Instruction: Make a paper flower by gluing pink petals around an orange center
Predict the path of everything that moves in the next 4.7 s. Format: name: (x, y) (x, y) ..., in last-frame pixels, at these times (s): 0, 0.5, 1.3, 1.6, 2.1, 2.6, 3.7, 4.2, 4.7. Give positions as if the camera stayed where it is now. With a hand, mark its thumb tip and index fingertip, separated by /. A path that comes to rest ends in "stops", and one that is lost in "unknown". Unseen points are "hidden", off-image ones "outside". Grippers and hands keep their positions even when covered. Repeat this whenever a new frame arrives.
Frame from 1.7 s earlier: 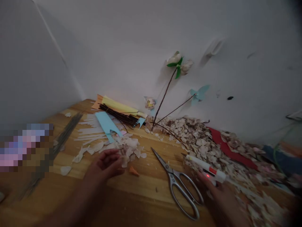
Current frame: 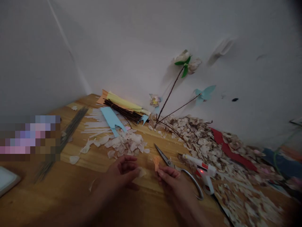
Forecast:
orange paper flower center: (157, 163) (150, 169) (146, 173) (144, 174) (144, 174) (147, 171) (149, 171) (149, 172) (150, 178)
left hand: (142, 168)/(136, 160) (142, 173)/(136, 164) (142, 176)/(137, 164) (142, 175)/(137, 165) (142, 175)/(137, 164) (137, 166)/(137, 162) (146, 177)/(137, 166) (146, 177)/(135, 163) (144, 180)/(134, 163)
right hand: (157, 170)/(155, 169) (157, 180)/(154, 179) (156, 182)/(150, 181) (155, 183)/(150, 182) (156, 183)/(150, 182) (153, 181)/(150, 180) (153, 181)/(150, 180) (154, 184)/(149, 183) (155, 185)/(149, 185)

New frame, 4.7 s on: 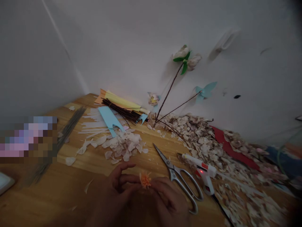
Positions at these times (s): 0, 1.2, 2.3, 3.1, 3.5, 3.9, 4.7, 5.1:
orange paper flower center: (146, 181) (148, 176) (147, 183) (150, 185) (152, 180) (154, 174) (140, 179) (140, 179)
pale pink petal: (141, 179) (144, 174) (143, 181) (145, 184) (150, 177) (150, 172) (138, 179) hidden
left hand: (141, 182)/(131, 164) (139, 180)/(137, 155) (138, 183)/(137, 156) (142, 188)/(133, 154) (143, 185)/(138, 156) (131, 158)/(126, 153) (123, 151)/(125, 150) (121, 151)/(127, 149)
right hand: (152, 187)/(146, 188) (149, 185)/(147, 188) (149, 188)/(144, 190) (145, 193)/(145, 192) (147, 189)/(146, 187) (151, 182)/(151, 182) (154, 183)/(144, 180) unknown

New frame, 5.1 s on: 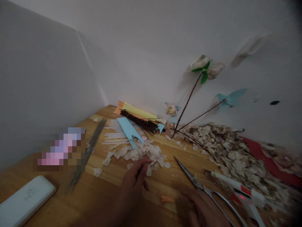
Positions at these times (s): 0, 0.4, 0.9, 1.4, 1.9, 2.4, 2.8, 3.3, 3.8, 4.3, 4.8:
left hand: (146, 165)/(150, 162) (145, 166)/(148, 156) (137, 154)/(138, 150) (127, 156)/(131, 149) (133, 175)/(141, 170) (101, 199)/(116, 180) (130, 170)/(133, 158) (132, 172)/(133, 154) (134, 169)/(135, 159) (180, 221)/(193, 225) (179, 209)/(176, 210)

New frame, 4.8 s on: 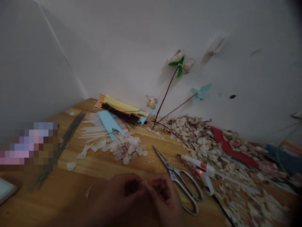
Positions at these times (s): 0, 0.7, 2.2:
pale pink petal: (143, 185) (141, 183) (135, 172)
left hand: (146, 188)/(146, 189) (140, 181)/(144, 183) (136, 171)/(136, 173)
right hand: (148, 184)/(152, 182) (147, 183)/(154, 180) (215, 192)/(216, 186)

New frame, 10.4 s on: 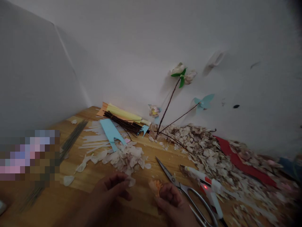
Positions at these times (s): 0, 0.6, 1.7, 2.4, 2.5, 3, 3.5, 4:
orange paper flower center: (155, 187) (159, 185) (154, 190) (153, 193) (153, 195) (149, 194) (145, 198) (141, 202)
pale pink petal: (152, 185) (157, 182) hidden hidden (156, 195) hidden hidden hidden
pale pink petal: (131, 182) (134, 189) (136, 194) (137, 200) (138, 201) (138, 201) (137, 202) (137, 204)
left hand: (133, 179)/(129, 180) (135, 186)/(132, 188) (137, 191)/(134, 193) (137, 196)/(136, 197) (137, 196)/(135, 198) (139, 197)/(136, 199) (139, 198)/(138, 199) (138, 200)/(137, 201)
right hand: (156, 198)/(161, 197) (156, 194)/(161, 196) (149, 203)/(158, 203) (147, 206)/(157, 197) (149, 205)/(161, 197) (148, 202)/(156, 196) (147, 206)/(157, 197) (148, 209)/(156, 202)

